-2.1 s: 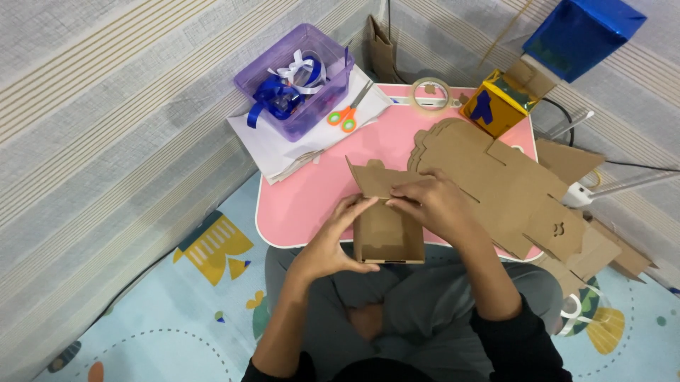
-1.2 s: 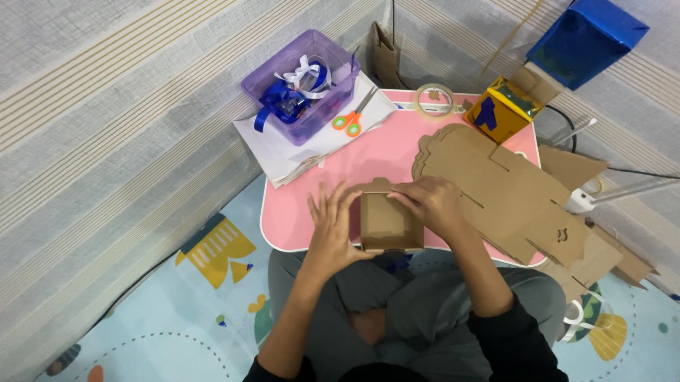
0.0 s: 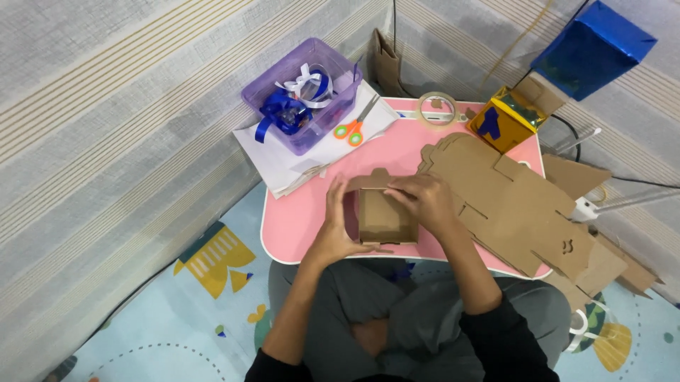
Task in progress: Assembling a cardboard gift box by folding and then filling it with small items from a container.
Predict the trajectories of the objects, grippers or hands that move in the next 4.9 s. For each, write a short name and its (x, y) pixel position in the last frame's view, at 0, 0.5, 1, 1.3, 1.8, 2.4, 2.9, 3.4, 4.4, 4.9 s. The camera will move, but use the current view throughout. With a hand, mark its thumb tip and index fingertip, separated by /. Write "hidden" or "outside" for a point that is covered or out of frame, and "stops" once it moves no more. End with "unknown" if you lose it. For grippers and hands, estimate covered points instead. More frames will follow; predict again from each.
blue satin ribbon: (285, 111) (285, 111) (285, 111) (285, 111) (285, 111) (290, 88) (286, 87) (275, 102) (288, 97) (289, 102)
white ribbon bow: (304, 83) (304, 83) (304, 83) (304, 83) (300, 75) hidden hidden (317, 69) stops
left hand: (381, 247)/(348, 177) (378, 251)/(361, 183) (384, 250)/(371, 184) stops
right hand: (388, 190)/(390, 186) (388, 189)/(390, 184) (390, 190)/(394, 184) (391, 195)/(388, 180) (321, 99)/(317, 96) (310, 79)/(301, 73) (308, 82)/(284, 80) (275, 100)/(274, 108) (329, 115)/(337, 112) (320, 121)/(321, 116)

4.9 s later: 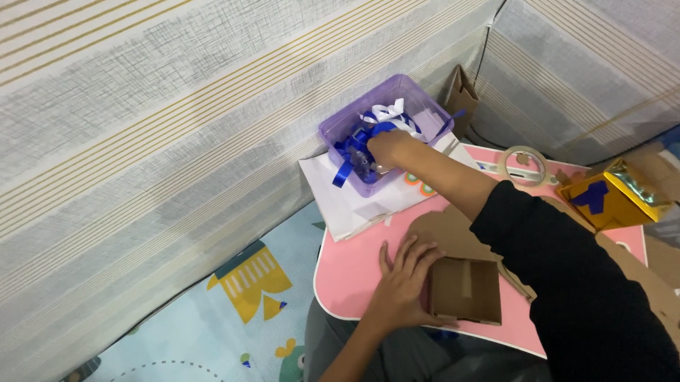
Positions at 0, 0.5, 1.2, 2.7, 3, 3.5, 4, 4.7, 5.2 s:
bagged blue donut charm: hidden hidden hidden (350, 128) (402, 130) (547, 286) (551, 316) (491, 332) (491, 350)
blue satin ribbon: (358, 145) (370, 136) (357, 155) (375, 149) stops
left hand: (455, 330)/(443, 252) (453, 326)/(442, 254) (453, 331)/(443, 255) (456, 333)/(443, 254) (451, 332)/(444, 254) (443, 335)/(438, 255) (440, 345)/(435, 253) (481, 333)/(487, 323) (482, 351)/(494, 354)
right hand: (383, 165)/(385, 159) (394, 140)/(390, 131) (369, 163)/(351, 143) (360, 125)/(361, 122) (424, 131)/(413, 131) (553, 307)/(526, 276) (551, 320)/(543, 313) (499, 339)/(495, 329) (482, 366)/(485, 342)

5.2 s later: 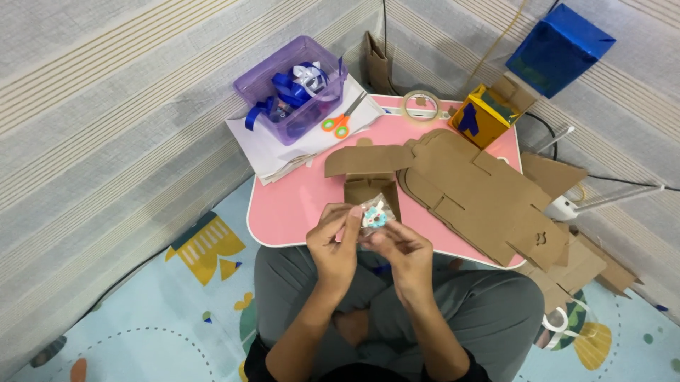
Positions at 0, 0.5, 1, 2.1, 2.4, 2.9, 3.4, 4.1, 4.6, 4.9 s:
bagged blue donut charm: (374, 216) (371, 218) (384, 214) (385, 214) (379, 219) (371, 231) (378, 228) (377, 205) (378, 197) (380, 196)
left hand: (359, 209)/(366, 209) (351, 208)/(361, 213) (357, 203)/(367, 190) (370, 215)/(376, 220) (359, 216)/(372, 233) (355, 231)/(359, 237) (356, 216)/(369, 204) (372, 199)/(368, 197) (366, 193)/(360, 195) (373, 198)/(365, 202)
right hand: (374, 236)/(380, 222) (365, 249)/(368, 238) (401, 224)/(396, 219) (400, 210)/(398, 208) (397, 214)/(392, 213) (390, 239)/(385, 233) (394, 224)/(391, 225) (390, 233)/(394, 209) (391, 230)/(390, 217) (391, 228)/(391, 217)

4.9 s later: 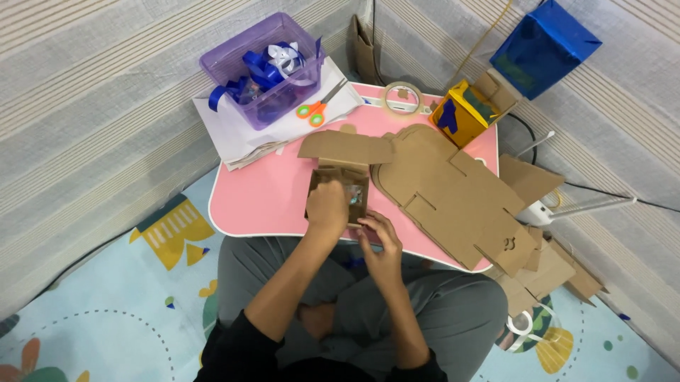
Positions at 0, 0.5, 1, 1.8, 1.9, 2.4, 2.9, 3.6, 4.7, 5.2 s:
bagged orange and blue keychain: hidden hidden hidden hidden hidden hidden hidden hidden (252, 50) (289, 83)
left hand: (346, 196)/(338, 199) (354, 194)/(337, 188) (326, 185)/(322, 181) (321, 231)/(319, 167) (321, 231)/(318, 167) (330, 227)/(310, 157) (246, 153)/(254, 159) (252, 87)/(249, 77) (245, 69)/(238, 41) (287, 112)/(271, 81)
right hand: (359, 229)/(359, 218) (360, 228)/(358, 217) (356, 240)/(383, 195) (358, 235)/(365, 177) (358, 234)/(365, 177) (357, 234)/(366, 180) (357, 232)/(368, 178) (352, 231)/(368, 178) (355, 233)/(369, 177) (380, 221)/(386, 204)

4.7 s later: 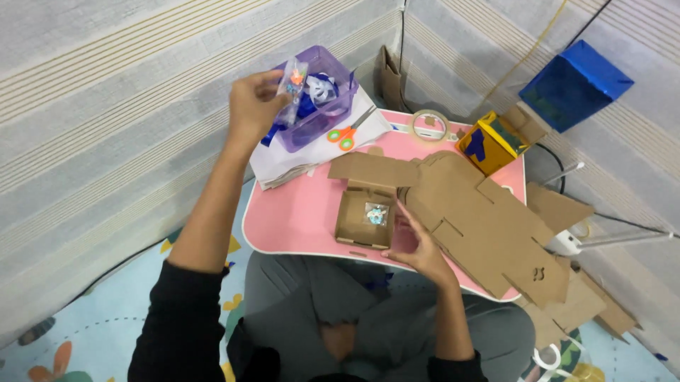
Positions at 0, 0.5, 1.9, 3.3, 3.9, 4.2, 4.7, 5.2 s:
bagged orange and blue keychain: (293, 85) (329, 115) (377, 264) (357, 249) (375, 246) (371, 228) (361, 227) (359, 231)
left hand: (286, 101)/(281, 77) (324, 143)/(312, 115) (376, 244)/(377, 239) (357, 221)/(365, 220) (349, 252)/(353, 235) (357, 249)/(357, 222) (355, 220)/(351, 213) (346, 223)/(344, 206)
right hand: (383, 259)/(397, 204) (410, 250)/(416, 233) (394, 243)/(394, 237) (363, 280)/(364, 268) (404, 243)/(416, 228) (390, 213)/(399, 202) (380, 209)/(375, 200) (363, 253)/(372, 230)

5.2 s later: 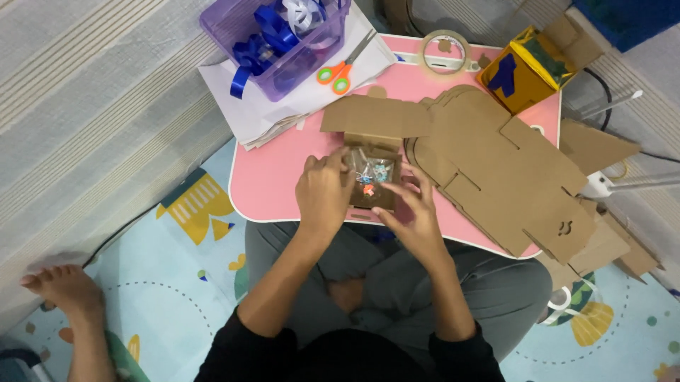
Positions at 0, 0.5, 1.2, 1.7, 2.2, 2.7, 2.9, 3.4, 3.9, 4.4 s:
small cardboard gift box: (373, 169) (373, 169) (373, 169) (367, 169) (367, 170) (368, 175) (367, 177) (370, 188) (371, 188) (372, 194)
left hand: (350, 175)/(346, 155) (355, 166)/(360, 162) (313, 198)/(328, 151) (342, 212)/(341, 143) (347, 215)/(337, 152) (350, 216)/(345, 147) (351, 216)/(345, 147) (350, 221)/(343, 150) (352, 223)/(338, 152) (358, 222)/(346, 156)
right hand: (372, 208)/(381, 182) (372, 211)/(380, 188) (377, 224)/(415, 159) (381, 220)/(400, 154) (385, 222)/(403, 156) (388, 221)/(411, 152) (389, 222)/(407, 155) (385, 227)/(408, 158) (389, 217)/(424, 160) (389, 215)/(408, 166)

